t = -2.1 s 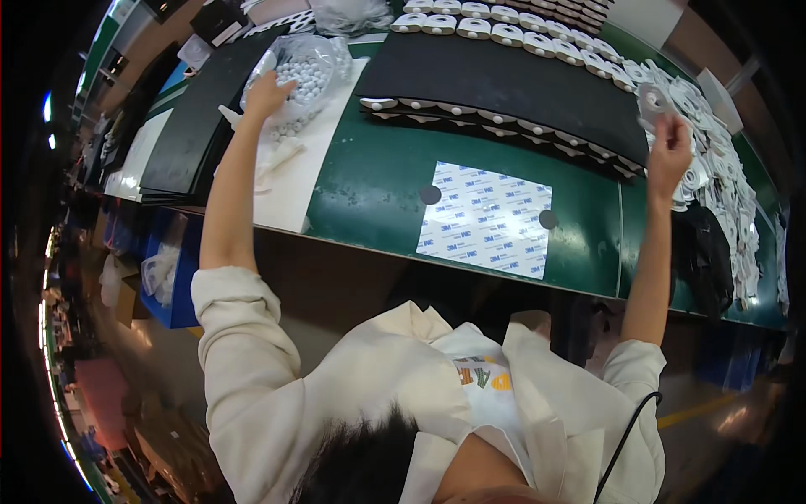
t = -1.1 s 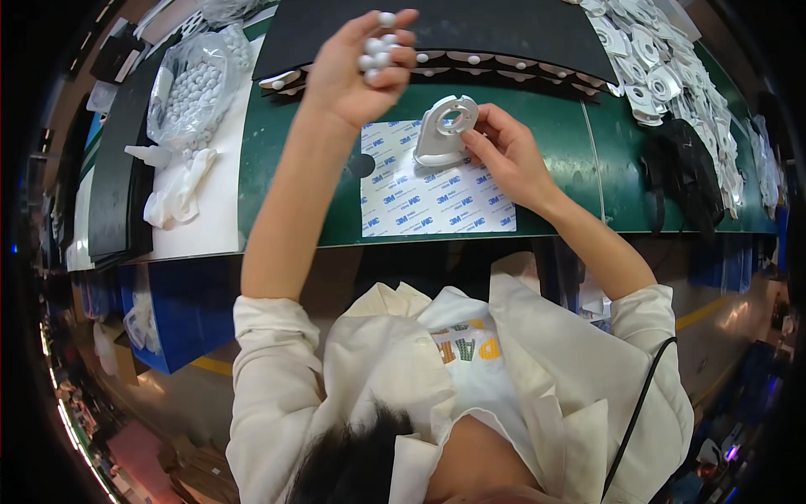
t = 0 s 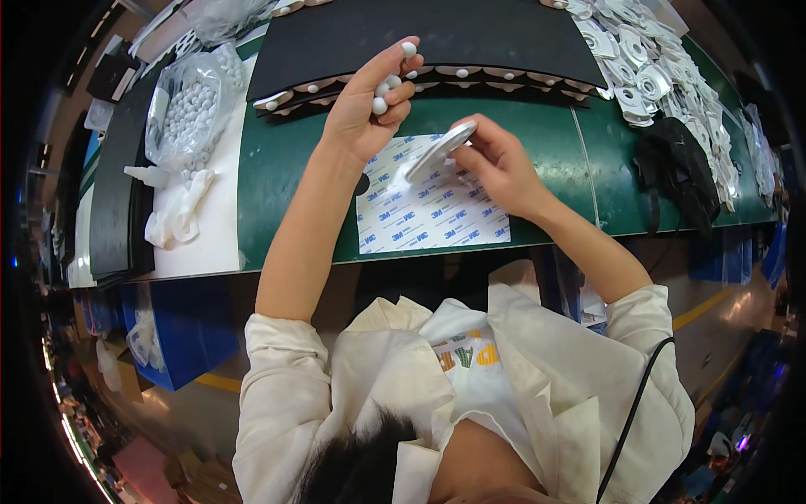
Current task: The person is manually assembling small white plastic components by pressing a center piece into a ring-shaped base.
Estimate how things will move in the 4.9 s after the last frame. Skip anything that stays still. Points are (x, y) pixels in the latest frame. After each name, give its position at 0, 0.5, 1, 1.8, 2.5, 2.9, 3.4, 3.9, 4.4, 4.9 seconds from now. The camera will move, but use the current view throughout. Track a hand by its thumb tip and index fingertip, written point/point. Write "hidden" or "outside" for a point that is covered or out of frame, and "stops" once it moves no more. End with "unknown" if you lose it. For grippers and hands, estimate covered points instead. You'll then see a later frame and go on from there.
white plastic ring base: (440, 151) (512, 84) (512, 84) (489, 70) (283, 32) stops
handful of white round caps: (387, 89) (406, 112) (413, 115) (424, 104) hidden hidden hidden hidden hidden (351, 90)
black foam sheet: (435, 34) (435, 34) (435, 34) (435, 34) (435, 34) (407, 34) (432, 33) (439, 32) (432, 35) (432, 35)
left hand: (394, 51)/(413, 46) (440, 80)/(442, 82) (451, 91)/(456, 88) (471, 107)/(450, 115) (237, 82)/(238, 90) (247, 84)/(246, 94) (248, 92)/(242, 98) (248, 90)/(244, 100) (232, 85)/(229, 95) (350, 44)/(382, 48)
right hand: (457, 151)/(448, 140) (516, 97)/(500, 80) (515, 95)/(501, 81) (500, 89)/(486, 73) (292, 20)/(307, 18) outside (573, 60)/(592, 53) (571, 63)/(590, 56) (595, 58)/(616, 52) (638, 110)/(651, 105)

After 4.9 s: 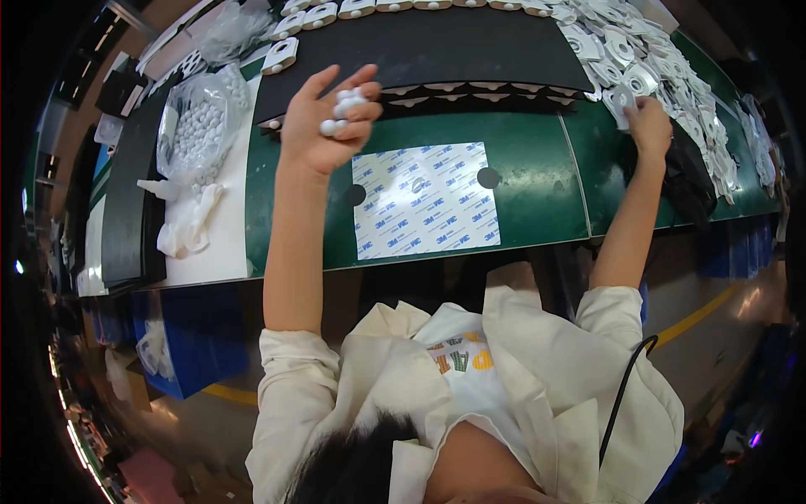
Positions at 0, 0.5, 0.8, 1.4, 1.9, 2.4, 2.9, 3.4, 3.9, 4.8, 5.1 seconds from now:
white plastic ring base: (620, 106) (545, 149) (546, 149) (421, 156) (420, 166) (411, 180) (485, 102) (486, 102) (469, 104) (337, 126) (312, 142)
handful of white round caps: (343, 110) (301, 170) (268, 164) (382, 119) (374, 126) (372, 126) (391, 130) (395, 131) (408, 130) (284, 191) (239, 219)
white wiping cloth: (199, 218) (199, 218) (199, 218) (199, 218) (199, 218) (199, 218) (199, 218) (199, 218) (199, 218) (191, 212) (243, 210)
left hand: (339, 68)/(369, 69) (311, 134)/(324, 133) (270, 137)/(281, 132) (397, 89)/(409, 81) (379, 76)/(403, 85) (390, 85)/(401, 66) (424, 105)/(430, 96) (432, 108)/(436, 110) (444, 135)/(431, 145) (206, 195)/(201, 195) (252, 179)/(245, 177)
right hand: (626, 109)/(638, 102) (557, 164)/(559, 143) (564, 152)/(561, 123) (439, 159)/(432, 151) (437, 168)/(433, 160) (438, 172)/(429, 161) (491, 112)/(471, 100) (490, 110)/(473, 98) (478, 117)/(464, 102) (363, 108)/(355, 101) (331, 123)/(331, 118)

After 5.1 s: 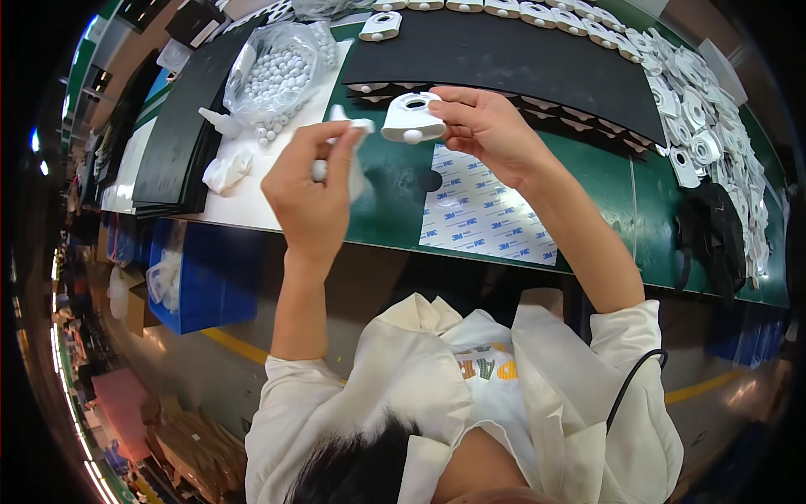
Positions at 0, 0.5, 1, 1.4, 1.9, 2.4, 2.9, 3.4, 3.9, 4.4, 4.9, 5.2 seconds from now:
white plastic ring base: (413, 117) (407, 116) (419, 34) (420, 26) stops
white plastic ring base: hidden hidden hidden hidden hidden hidden hidden hidden (679, 113) (533, 156) (499, 172) (509, 169)
handful of white round caps: (320, 169) hidden hidden hidden hidden (352, 76) (467, 104) (473, 114) (475, 114) (468, 115) stops
white wiping cloth: (350, 157) (351, 171) (281, 154) (286, 168) stops
left hand: (345, 133)/(338, 129) (320, 147)/(311, 144) (272, 146)/(266, 141) (334, 91)/(330, 82) (355, 36)/(349, 42) (366, 29)/(377, 43) (481, 62)/(490, 76) (484, 73)/(503, 78) (496, 79)/(506, 78) (492, 79)/(504, 70) stops
right hand: (434, 104)/(429, 100) (427, 104)/(414, 82) (423, 21)/(433, 14) (451, 17)/(458, 11) (662, 95)/(665, 81) (669, 130)/(680, 122) (662, 112)/(663, 91) (667, 119)/(673, 98) (678, 114)/(683, 102) (552, 168)/(545, 155) (515, 179)/(512, 170) (522, 176)/(519, 165)

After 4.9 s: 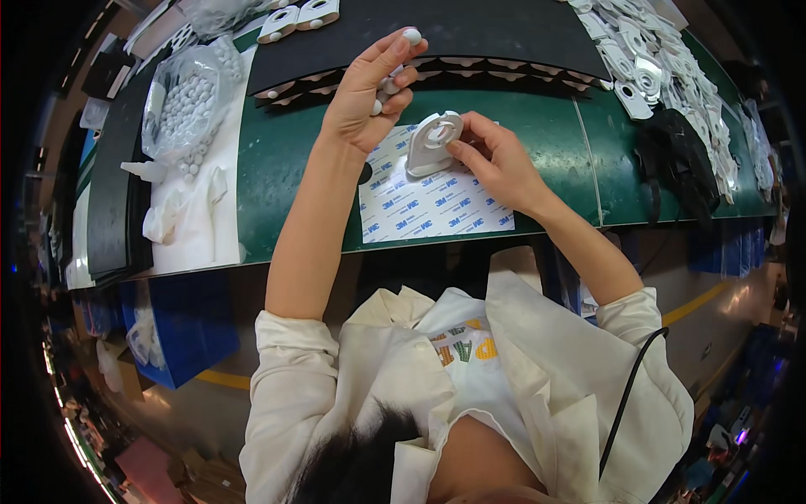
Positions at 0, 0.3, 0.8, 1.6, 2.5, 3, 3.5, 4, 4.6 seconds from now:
white plastic ring base: (433, 144) (443, 137) (482, 107) (493, 114) (505, 87) (422, 7) outside (364, 4) (364, 4)
handful of white round caps: (385, 91) (384, 93) (389, 102) (406, 111) hidden hidden (384, 83) (393, 86) (378, 85)
white wiping cloth: (199, 214) (199, 214) (199, 214) (199, 214) (199, 214) (199, 214) (199, 214) (192, 221) (509, 65)
left hand: (400, 42)/(414, 35) (403, 45)/(411, 32) (418, 53)/(424, 39) (443, 70)/(450, 54) (468, 110)/(459, 105) (409, 55)/(402, 79) (356, 29)/(385, 53) (392, 37)/(413, 53) (373, 36)/(393, 44)
right hand: (451, 146)/(446, 138) (459, 141)/(453, 131) (481, 119)/(467, 107) (513, 125)/(523, 125) (512, 92)/(502, 71) (440, 17)/outside outside (218, 172)/(221, 161) outside

